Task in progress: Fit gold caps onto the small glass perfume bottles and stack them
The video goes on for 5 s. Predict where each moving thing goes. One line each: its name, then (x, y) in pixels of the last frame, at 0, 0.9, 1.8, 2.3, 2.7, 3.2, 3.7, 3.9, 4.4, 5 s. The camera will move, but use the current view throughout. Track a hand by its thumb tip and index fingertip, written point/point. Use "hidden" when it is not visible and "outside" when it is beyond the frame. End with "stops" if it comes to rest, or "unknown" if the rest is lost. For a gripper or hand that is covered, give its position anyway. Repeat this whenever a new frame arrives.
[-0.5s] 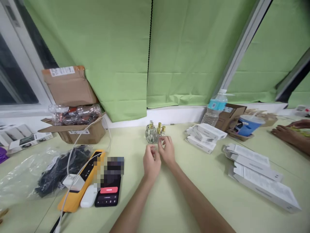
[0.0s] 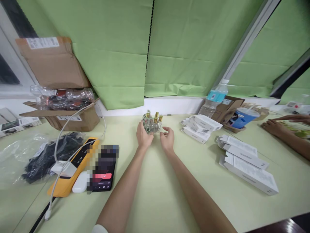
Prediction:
round glass perfume bottle: (148, 126) (148, 145) (150, 145) (151, 146) (151, 146) (150, 144) (150, 144) (143, 140) stops
silver bottle cap: hidden (152, 137) (152, 139) (155, 138) (160, 134) (155, 140) (161, 136) (154, 144) (156, 153) (155, 151)
left hand: (152, 132)/(144, 121) (149, 150)/(149, 141) (154, 147)/(154, 145) (160, 149)/(160, 143) (160, 147)/(158, 146) (158, 148)/(156, 139) (157, 147)/(154, 141) (149, 141)/(146, 138) stops
right hand: (162, 133)/(163, 128) (155, 143)/(153, 137) (152, 143)/(151, 143) (155, 142)/(153, 142) (160, 138)/(159, 140) (154, 143)/(153, 141) (161, 141)/(160, 143) (154, 149)/(153, 150) (156, 160)/(157, 151) (154, 153)/(151, 152)

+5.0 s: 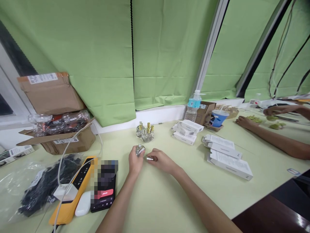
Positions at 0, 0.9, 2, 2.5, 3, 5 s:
round glass perfume bottle: (140, 151) (140, 151) (143, 153) (146, 153) (136, 150) (134, 148)
silver bottle cap: (150, 159) (153, 167) (166, 147) (169, 146) stops
left hand: (145, 151)/(142, 149) (144, 151)/(142, 148) (148, 154)/(146, 151) (150, 157)/(149, 152) (137, 154)/(135, 144) (135, 153)/(134, 145)
right hand: (149, 161)/(147, 161) (155, 174)/(155, 167) (162, 148)/(164, 149) (165, 143)/(167, 145) (151, 151)/(148, 148) unknown

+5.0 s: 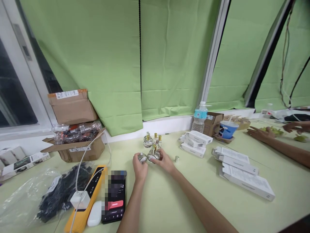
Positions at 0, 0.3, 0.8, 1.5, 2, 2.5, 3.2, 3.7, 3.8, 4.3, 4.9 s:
gold bottle cap: hidden (156, 154) (156, 153) (159, 156) (159, 159) (160, 159) (161, 158) stops
left hand: (143, 164)/(142, 155) (142, 164)/(143, 156) (143, 165)/(145, 157) (160, 163)/(159, 154) (169, 168)/(163, 159) (167, 172)/(165, 162) (167, 172)/(165, 165) (168, 173)/(166, 164) (168, 173)/(166, 165) (169, 174)/(167, 164) (171, 175)/(167, 163)

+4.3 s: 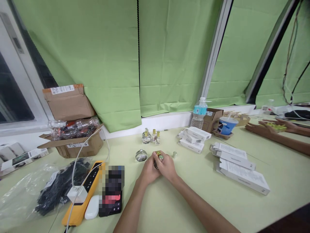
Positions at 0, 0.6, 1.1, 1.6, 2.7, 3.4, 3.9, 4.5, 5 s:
gold bottle cap: (159, 154) (159, 153) (160, 152) (159, 154) (158, 153) (160, 153) (164, 148) (168, 151) (170, 152)
right hand: (155, 153)/(155, 157) (155, 153)/(156, 159) (156, 152)/(155, 154) (157, 154)/(154, 151) (159, 155)/(155, 151) (158, 153)/(156, 150) (159, 150)/(159, 149) (170, 143)/(168, 145) (169, 154)/(170, 153)

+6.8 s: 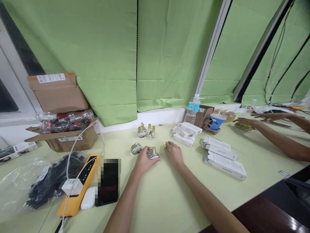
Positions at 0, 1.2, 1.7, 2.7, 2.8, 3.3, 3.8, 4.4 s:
silver bottle cap: (154, 150) (155, 150) (155, 150) (155, 148) (155, 148) (154, 149) (162, 146) (164, 152)
right hand: (167, 148)/(165, 144) (155, 153)/(158, 157) (155, 153)/(157, 156) (155, 152)/(155, 151) (155, 153)/(154, 150) (155, 153)/(154, 147) (162, 148)/(163, 146) (163, 154)/(166, 154)

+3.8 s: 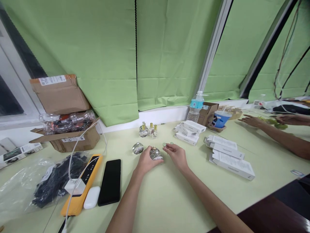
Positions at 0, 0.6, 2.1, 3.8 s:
round glass perfume bottle: (138, 149) (138, 149) (145, 149) (131, 137)
round glass perfume bottle: (155, 154) (156, 155) (153, 155) (131, 143)
silver bottle cap: (165, 145) (167, 151) stops
left hand: (164, 162)/(156, 152) (164, 162)/(156, 152) (145, 146)/(145, 143) (151, 150)/(154, 148)
right hand: (164, 148)/(165, 146) (166, 153)/(168, 154) (150, 164)/(151, 144) (137, 146)/(139, 134)

